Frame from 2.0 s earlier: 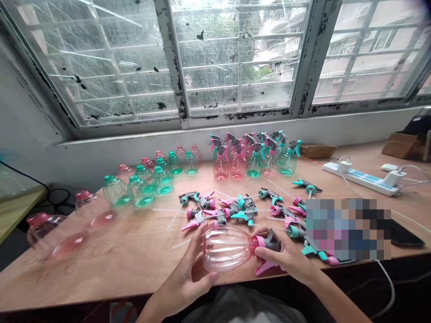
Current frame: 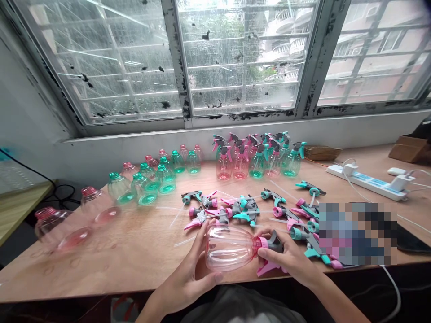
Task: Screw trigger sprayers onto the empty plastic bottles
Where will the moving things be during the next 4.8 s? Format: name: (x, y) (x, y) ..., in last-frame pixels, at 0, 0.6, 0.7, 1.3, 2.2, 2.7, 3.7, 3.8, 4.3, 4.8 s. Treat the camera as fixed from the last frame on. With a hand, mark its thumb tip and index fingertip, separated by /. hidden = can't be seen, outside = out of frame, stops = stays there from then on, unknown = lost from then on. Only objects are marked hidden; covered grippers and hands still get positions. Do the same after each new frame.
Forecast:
left hand: (218, 272)/(205, 222) (218, 269)/(205, 220) (218, 268)/(205, 219) (218, 268)/(206, 220) (219, 269)/(208, 220) (217, 267)/(209, 222) (220, 273)/(210, 220) (220, 273)/(210, 221) (217, 278)/(212, 226) (215, 266)/(214, 232)

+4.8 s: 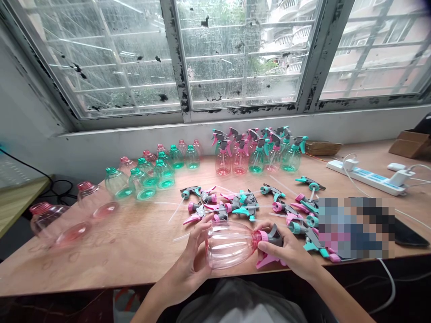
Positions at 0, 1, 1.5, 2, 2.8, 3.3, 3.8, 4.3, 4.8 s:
left hand: (214, 260)/(213, 227) (212, 257)/(211, 222) (219, 267)/(211, 218) (216, 264)/(210, 221) (218, 264)/(211, 217) (217, 268)/(209, 217) (219, 269)/(211, 218) (218, 274)/(206, 216) (221, 276)/(207, 215)

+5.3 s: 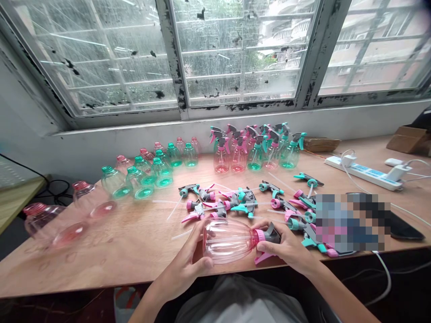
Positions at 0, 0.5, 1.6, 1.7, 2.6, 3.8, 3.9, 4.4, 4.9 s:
pink plastic bottle: (228, 240) (228, 241) (228, 239) (228, 239) (232, 245) (222, 170) stops
pink and gray trigger sprayer: (269, 238) (270, 237) (270, 236) (270, 236) (272, 236) (225, 151) stops
left hand: (210, 257)/(208, 217) (212, 262)/(209, 217) (210, 253)/(207, 217) (210, 255)/(207, 218) (224, 276)/(214, 219) (219, 267)/(217, 222) stops
right hand: (255, 244)/(253, 233) (255, 243)/(253, 232) (255, 242)/(255, 232) (255, 241)/(256, 234) (258, 234)/(260, 244) (224, 160)/(228, 157) (223, 160)/(226, 154) (222, 157)/(224, 149) (220, 147)/(223, 140)

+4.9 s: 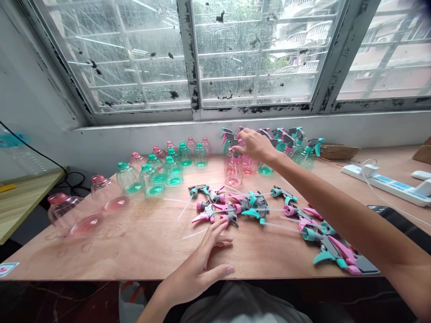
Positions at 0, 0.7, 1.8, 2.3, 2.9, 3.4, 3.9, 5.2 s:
green plastic bottle: (152, 181) (152, 181) (146, 259) (231, 249) (237, 238) (226, 233) (229, 236) (238, 244)
teal and gray trigger sprayer: (258, 213) (258, 213) (258, 213) (256, 209) (262, 205) (330, 195) (333, 198) (283, 247)
left hand: (229, 269)/(229, 224) (159, 173)/(158, 161) (152, 255)/(122, 216) (243, 270)/(228, 218) (233, 268)/(227, 220) (224, 261)/(212, 214) (226, 266)/(214, 217) (232, 271)/(216, 214)
right hand: (233, 147)/(237, 141) (298, 241)/(287, 228) (261, 233)/(260, 210) (258, 210)/(261, 193) (259, 212)/(263, 186) (330, 204)/(339, 176) (338, 207)/(345, 182) (267, 246)/(265, 235)

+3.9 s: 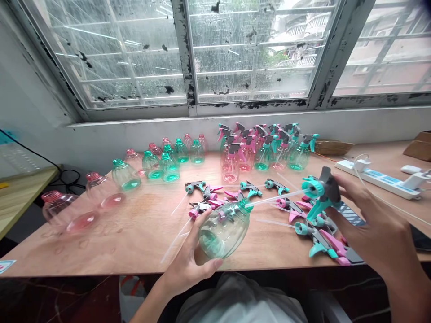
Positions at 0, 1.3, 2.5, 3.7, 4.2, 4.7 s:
green plastic bottle: (224, 231) (233, 238) stops
teal and gray trigger sprayer: (323, 192) (275, 240) stops
right hand: (329, 201)/(336, 177) (261, 239)/(259, 229) (259, 242)/(258, 235) stops

